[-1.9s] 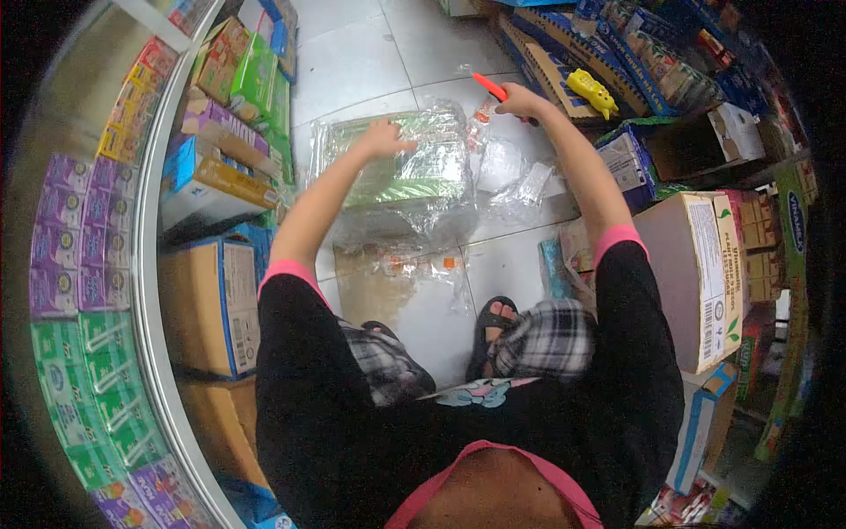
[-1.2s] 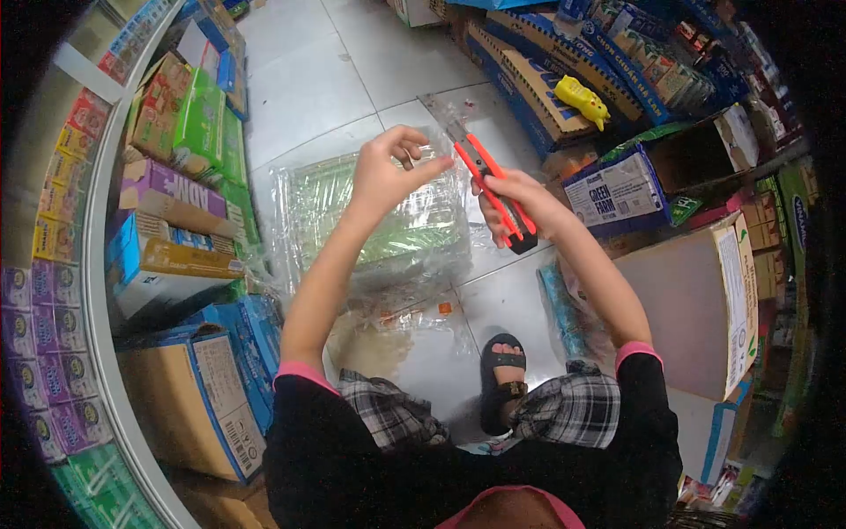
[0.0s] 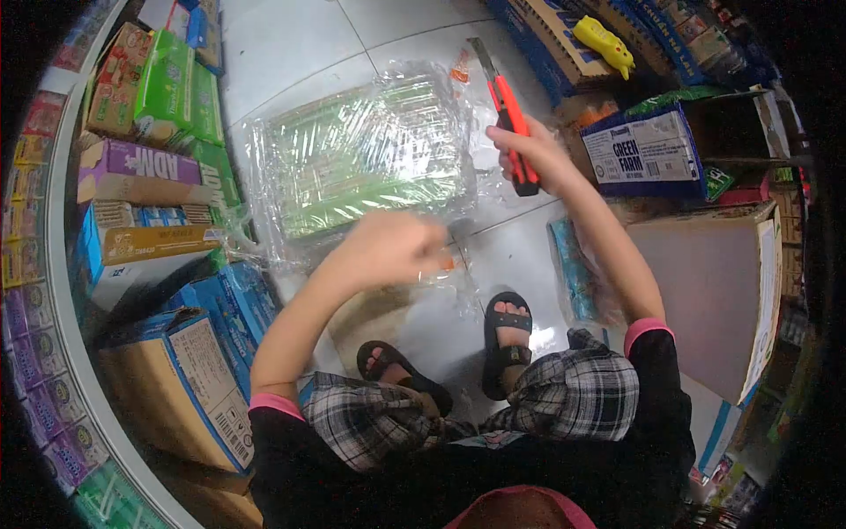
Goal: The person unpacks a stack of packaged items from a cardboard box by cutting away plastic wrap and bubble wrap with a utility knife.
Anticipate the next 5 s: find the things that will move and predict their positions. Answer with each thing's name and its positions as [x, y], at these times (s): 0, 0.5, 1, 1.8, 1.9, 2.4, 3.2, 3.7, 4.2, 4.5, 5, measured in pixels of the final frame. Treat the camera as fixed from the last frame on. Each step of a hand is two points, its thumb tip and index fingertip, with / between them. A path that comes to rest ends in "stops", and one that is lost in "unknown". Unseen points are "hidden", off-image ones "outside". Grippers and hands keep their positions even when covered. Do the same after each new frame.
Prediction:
red utility knife: [508, 114] [491, 123] [527, 145] [540, 234] [513, 255] [428, 288] [416, 281] [406, 272] [414, 281] [420, 284] [423, 287]
left hand: [443, 264]/[423, 248] [496, 197]/[484, 194] [492, 232]/[494, 203] [408, 259]/[402, 232] [392, 250]/[386, 235] [364, 256]/[362, 256] [362, 258]/[362, 256] [354, 261]/[357, 258] [345, 273]/[345, 272] [353, 279]/[351, 281] [343, 288]/[342, 291]
right hand: [489, 129]/[492, 133] [468, 155]/[487, 139] [507, 161]/[518, 153] [522, 248]/[524, 239] [500, 266]/[499, 259] [422, 287]/[418, 282] [411, 281]/[412, 284] [402, 275]/[404, 280] [407, 281]/[411, 287] [416, 283]/[419, 292] [420, 292]/[423, 290]

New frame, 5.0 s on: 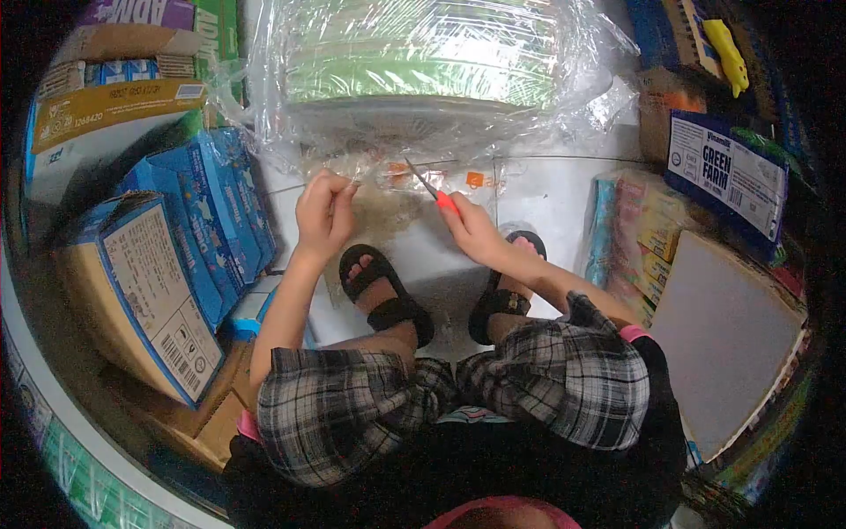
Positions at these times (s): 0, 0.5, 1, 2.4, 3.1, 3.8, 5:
red utility knife: [447, 204] [452, 203] [434, 184] [432, 187] [433, 180] [433, 165] [432, 177]
left hand: [349, 185]/[347, 189] [320, 183]/[319, 189] [291, 197]/[298, 206] [372, 174]/[377, 162] [365, 176]/[372, 163] [365, 176]/[363, 171] [363, 186]/[364, 178]
right hand: [442, 210]/[444, 207] [447, 207]/[449, 205] [430, 193]/[433, 188] [426, 189]/[433, 197] [427, 182]/[437, 185] [428, 168]/[440, 173] [429, 182]/[437, 186]

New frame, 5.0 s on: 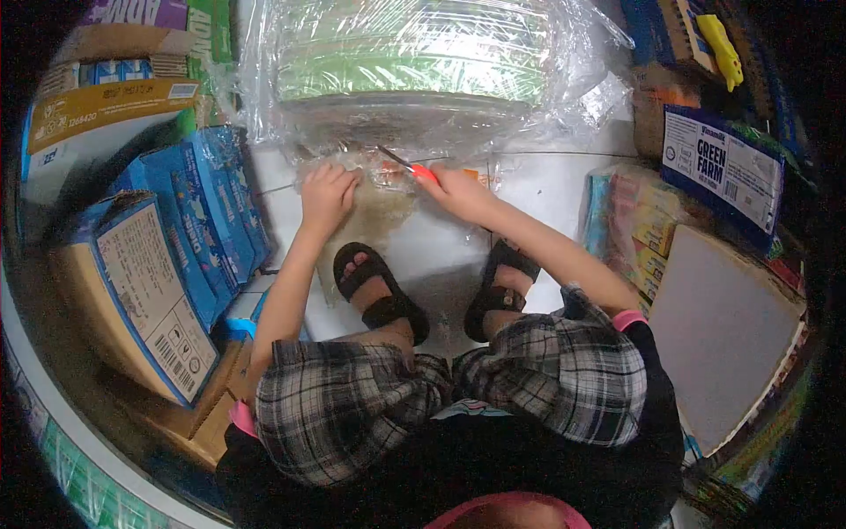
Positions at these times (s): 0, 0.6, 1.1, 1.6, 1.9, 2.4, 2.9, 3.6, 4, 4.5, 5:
red utility knife: [424, 175] [441, 173] [470, 191] [544, 88] [592, 136] [602, 160] [603, 166] [607, 150] [638, 135] [585, 99] [579, 132]
clear air-cushion wrap sheet: hidden hidden hidden hidden hidden [548, 135] [546, 142] [545, 132] [573, 131] [532, 125] [532, 134]
left hand: [355, 184]/[356, 176] [353, 187]/[355, 177] [349, 184]/[353, 174] [404, 92]/[410, 53] [302, 93]/[296, 70] [250, 110]/[241, 94] [449, 175]/[457, 141] [500, 197]/[500, 151] [476, 196]/[485, 151] [465, 189]/[469, 157] [496, 184]/[513, 145]
right hand: [421, 179]/[429, 183] [437, 177]/[451, 174] [463, 196]/[479, 202] [527, 105]/[549, 81] [571, 136]/[584, 122] [588, 157]/[598, 159] [579, 144]/[595, 153] [587, 140]/[597, 142] [621, 113]/[635, 113] [562, 98]/[584, 87] [563, 124]/[568, 116]

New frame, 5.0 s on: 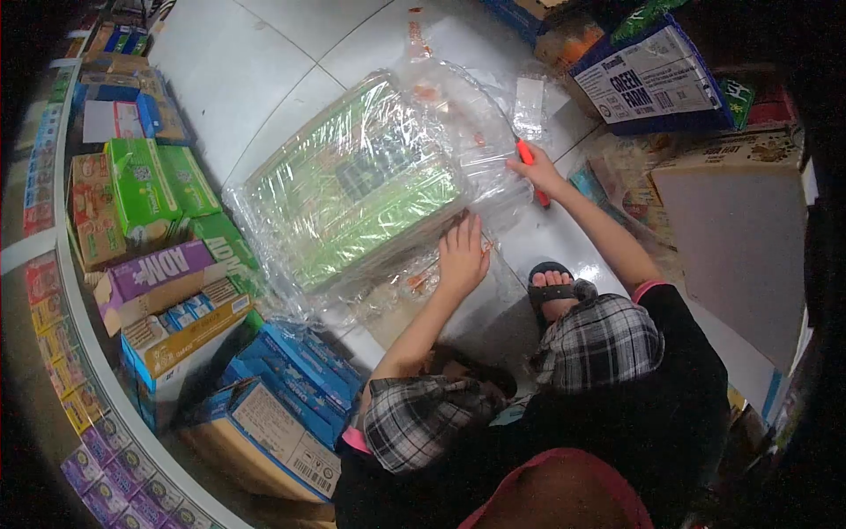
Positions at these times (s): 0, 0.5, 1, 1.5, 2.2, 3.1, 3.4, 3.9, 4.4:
red utility knife: [526, 156] [541, 183] [572, 225] [559, 236] [570, 228] [564, 257] [592, 282] [590, 221] [564, 262]
green carton wrapped in clear plastic: [349, 183] [349, 183] [349, 183] [349, 183] [351, 197] [371, 194] [364, 190] [360, 203] [372, 228]
clear air-cushion wrap sheet: [492, 188] [495, 215] [514, 248] [511, 259] [529, 272] [535, 280] [537, 271] [540, 260] [532, 310]
left hand: [485, 251]/[476, 215] [487, 264]/[484, 233] [530, 285]/[527, 269] [513, 294]/[515, 263] [415, 261]/[439, 224] [487, 239]/[518, 221] [445, 232]/[488, 204] [488, 211]/[478, 206] [493, 209]/[478, 199]
right hand: [508, 161]/[510, 149] [519, 186]/[532, 182] [562, 223]/[561, 235] [554, 245]/[536, 247] [559, 255]/[557, 242] [544, 276]/[548, 271] [576, 293]/[582, 284] [561, 225]/[560, 209] [543, 291]/[561, 283]

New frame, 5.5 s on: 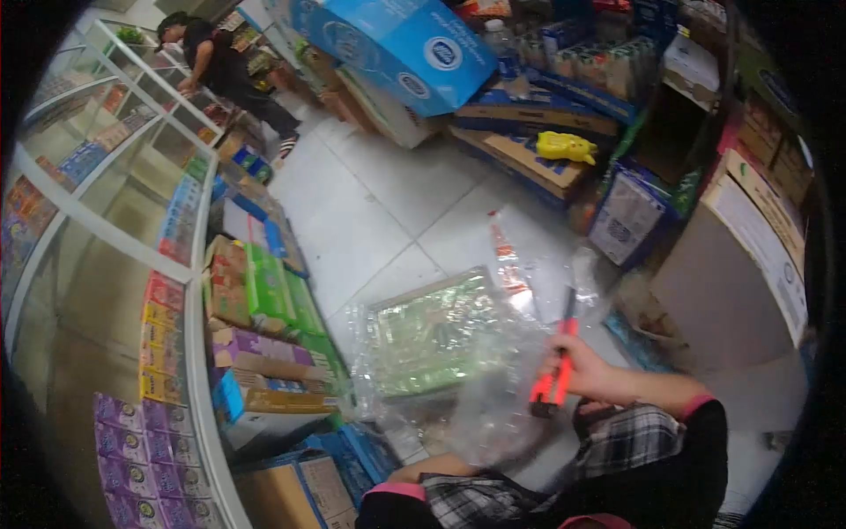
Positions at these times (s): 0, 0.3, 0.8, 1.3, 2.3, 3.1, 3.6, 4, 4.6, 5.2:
red utility knife: [560, 354] [626, 288] [454, 341] [451, 362] [499, 363] [471, 342] [472, 351] [493, 346] [533, 316] [587, 306]
clear air-cushion wrap sheet: [497, 397] [516, 388] [353, 337] [466, 348] [718, 488] hidden hidden hidden hidden hidden
left hand: [497, 466]/[500, 434] [406, 435]/[398, 394] [324, 373]/[284, 344] [434, 354]/[422, 313] [498, 373]/[492, 304] [469, 352]/[460, 316] [466, 371]/[456, 341] [477, 377]/[475, 364] [466, 391]/[435, 364] [464, 392]/[438, 365]
right hand: [547, 346]/[557, 350] [601, 309]/[600, 302] [465, 356]/[440, 340] [535, 361]/[519, 255] unknown

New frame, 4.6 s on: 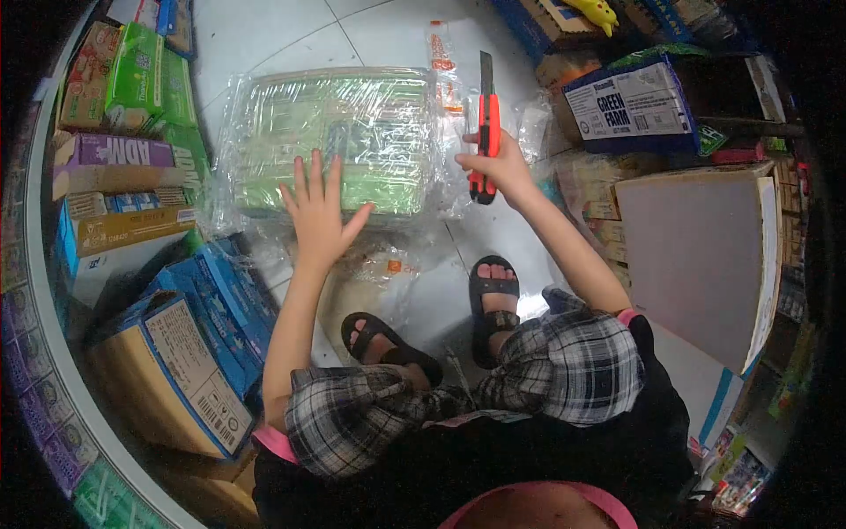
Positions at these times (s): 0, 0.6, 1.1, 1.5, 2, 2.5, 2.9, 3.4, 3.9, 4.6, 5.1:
red utility knife: [486, 132] [536, 156] [535, 165] [520, 175] [485, 211] [498, 209] [511, 178] [492, 147] [467, 128] [283, 144] [277, 136]
left hand: [368, 204]/[335, 156] [365, 205]/[339, 158] [450, 255]/[462, 220] [438, 293]/[460, 271] [444, 319]/[453, 293] [455, 318]/[459, 293] [375, 195]/[363, 155] [357, 184]/[354, 159] [290, 170]/[254, 151] [283, 173]/[233, 165] unknown
right hand: [459, 157]/[474, 141] [524, 176]/[529, 165] [529, 184]/[539, 177] [515, 193]/[524, 186] [473, 222]/[477, 218] [485, 226]/[489, 221] [491, 193]/[498, 182] [493, 145]/[482, 141] [464, 114]/[452, 101] [280, 148]/[242, 143] [276, 138]/[243, 144]

